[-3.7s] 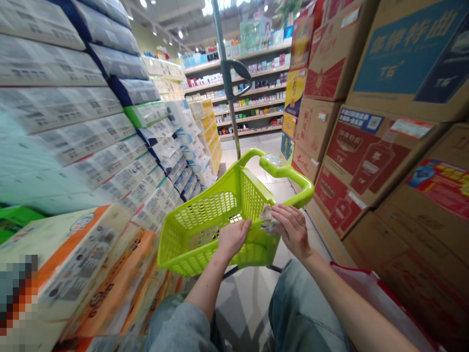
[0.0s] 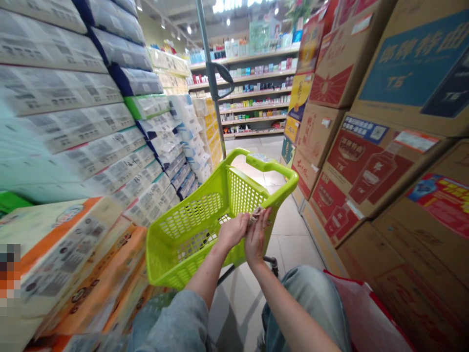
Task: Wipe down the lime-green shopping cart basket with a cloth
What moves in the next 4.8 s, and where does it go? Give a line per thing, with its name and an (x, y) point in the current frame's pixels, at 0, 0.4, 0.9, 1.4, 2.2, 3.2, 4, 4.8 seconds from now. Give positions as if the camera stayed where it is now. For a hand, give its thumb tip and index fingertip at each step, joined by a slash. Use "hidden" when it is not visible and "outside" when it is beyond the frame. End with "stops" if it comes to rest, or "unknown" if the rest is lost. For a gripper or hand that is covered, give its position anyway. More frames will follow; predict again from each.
small patterned cloth: (256, 215) (261, 222) (266, 223) (260, 218) (244, 241) (261, 226) stops
right hand: (254, 225)/(265, 211) (270, 217)/(273, 210) (276, 207)/(278, 209) (258, 222)/(264, 211) (246, 232)/(241, 229) (268, 219)/(265, 212) (262, 222)/(268, 210) (261, 225)/(270, 209)

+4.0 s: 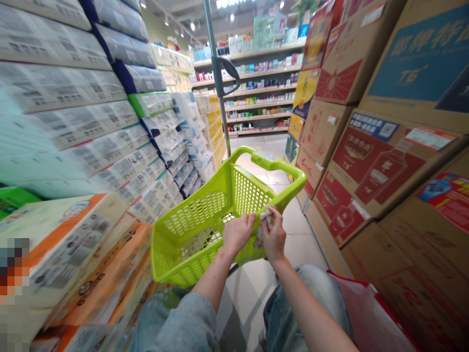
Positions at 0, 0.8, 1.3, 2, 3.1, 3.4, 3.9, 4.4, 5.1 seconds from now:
small patterned cloth: (262, 226) (263, 225) (265, 224) (261, 218) (257, 227) (266, 223) (264, 226) (257, 237) (275, 200)
left hand: (254, 215)/(248, 223) (254, 214)/(247, 223) (255, 212)/(246, 220) (249, 209)/(248, 214) (248, 211)/(248, 216) stops
right hand: (265, 220)/(270, 208) (263, 223)/(273, 207) (265, 221)/(271, 205) (264, 214)/(262, 205) (259, 223)/(259, 219) (265, 220)/(268, 215) (263, 222)/(264, 217) (255, 234)/(255, 230) (272, 204)/(273, 200)

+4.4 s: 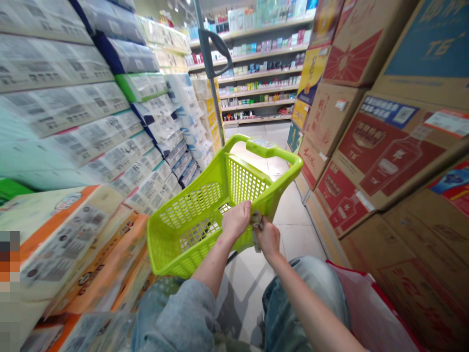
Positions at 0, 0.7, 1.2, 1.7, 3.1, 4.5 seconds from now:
small patterned cloth: (257, 228) (277, 190) (264, 191) (240, 209) (259, 198) (240, 219)
left hand: (249, 201)/(248, 207) (249, 203)/(249, 210) (238, 221)/(233, 224) (228, 223)/(228, 234) (229, 217)/(229, 229) (227, 218)/(229, 227)
right hand: (255, 225)/(255, 221) (274, 195)/(274, 191) (266, 189)/(264, 190) (241, 207)/(239, 207) (257, 193)/(257, 191) (232, 208)/(239, 212)

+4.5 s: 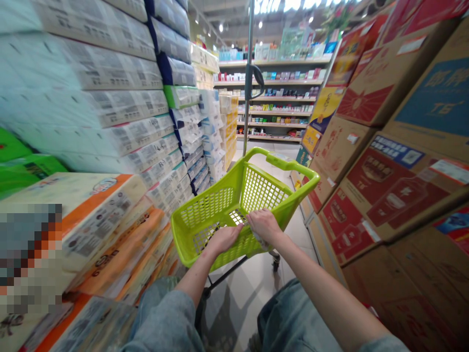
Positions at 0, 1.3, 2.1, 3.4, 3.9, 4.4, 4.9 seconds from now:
lime-green shopping cart: (239, 211) (239, 210) (240, 209) (244, 212) (245, 213) (251, 214) (250, 216)
small patterned cloth: (254, 228) (244, 219) (249, 218) (267, 213) (253, 222) (274, 216) (260, 238)
left hand: (243, 225)/(240, 235) (242, 221)/(241, 233) (243, 221)/(240, 235) (223, 234)/(223, 247) (220, 235)/(219, 247) (243, 238)/(244, 253) (237, 238)/(237, 250)
right hand: (248, 216)/(253, 221) (243, 216)/(247, 222) (246, 213)/(250, 220) (265, 205)/(268, 212) (250, 216)/(255, 222) (273, 207)/(276, 214) (254, 223)/(258, 230)

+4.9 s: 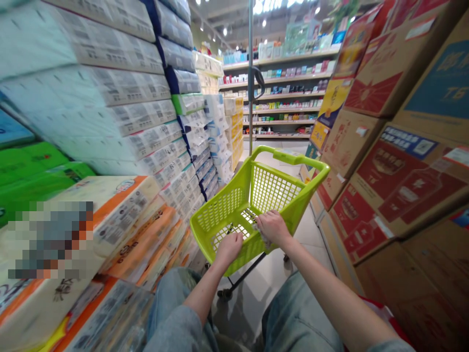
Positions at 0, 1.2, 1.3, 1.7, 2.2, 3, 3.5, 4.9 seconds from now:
small patterned cloth: (262, 232) (263, 228) (262, 226) (256, 231) (258, 230) (257, 237) (263, 244) (278, 222)
right hand: (257, 217)/(261, 224) (260, 216)/(264, 223) (259, 217)/(263, 224) (252, 226)/(255, 230) (255, 225)/(258, 230) (255, 228)/(258, 234) (254, 225)/(258, 232) (277, 209)/(278, 214)

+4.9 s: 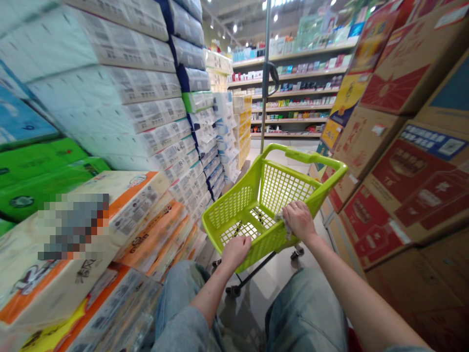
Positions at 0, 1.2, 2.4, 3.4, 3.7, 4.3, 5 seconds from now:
small patterned cloth: (285, 221) (283, 218) (276, 222) (276, 222) (286, 219) (283, 220) (281, 220)
right hand: (284, 209)/(286, 213) (284, 210)/(285, 214) (273, 217)/(274, 221) (279, 219)/(276, 214) (286, 211)/(285, 209) (285, 213)/(282, 211) (283, 213)/(280, 210)

